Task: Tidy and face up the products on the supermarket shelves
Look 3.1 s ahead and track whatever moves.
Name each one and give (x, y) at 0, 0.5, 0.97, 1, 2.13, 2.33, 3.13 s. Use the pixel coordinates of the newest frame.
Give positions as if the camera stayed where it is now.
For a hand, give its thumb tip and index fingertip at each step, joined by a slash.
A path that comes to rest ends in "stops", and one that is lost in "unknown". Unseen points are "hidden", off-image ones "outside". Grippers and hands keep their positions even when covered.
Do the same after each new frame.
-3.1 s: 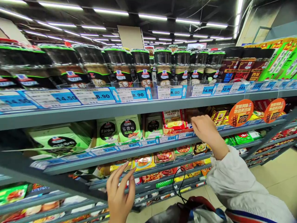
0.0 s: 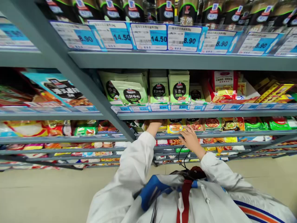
right hand: (180, 135)/(178, 132) (180, 137)/(177, 132) (187, 130)/(186, 126) (189, 129)/(187, 125) (215, 133)/(213, 127) (228, 131)/(225, 125) (241, 147)/(240, 142)

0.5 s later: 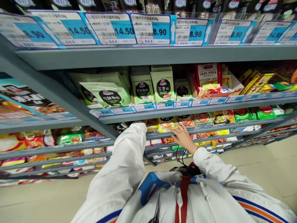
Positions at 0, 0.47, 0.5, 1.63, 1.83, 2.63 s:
right hand: (172, 135)/(169, 130) (178, 127)/(177, 123) (180, 126)/(178, 123) (206, 128)/(204, 121) (218, 124)/(215, 119) (233, 138)/(231, 134)

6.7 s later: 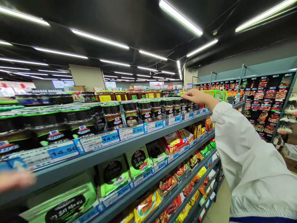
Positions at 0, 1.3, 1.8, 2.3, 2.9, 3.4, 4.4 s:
right hand: (181, 97)/(181, 99) (162, 98)/(155, 93) (152, 106)/(152, 100) (150, 108)/(155, 101) (137, 106)/(140, 100) (95, 111)/(109, 105) (34, 103)/(65, 99)

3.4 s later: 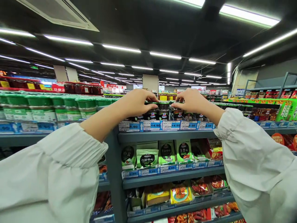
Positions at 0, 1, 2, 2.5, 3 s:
left hand: (158, 105)/(158, 103) (145, 102)/(145, 102) (57, 89)/(66, 85) (66, 105)/(82, 98) (62, 102)/(77, 99)
right hand: (170, 105)/(176, 103) (153, 97)/(160, 96) (119, 99)/(128, 97) (71, 100)/(93, 97) unknown

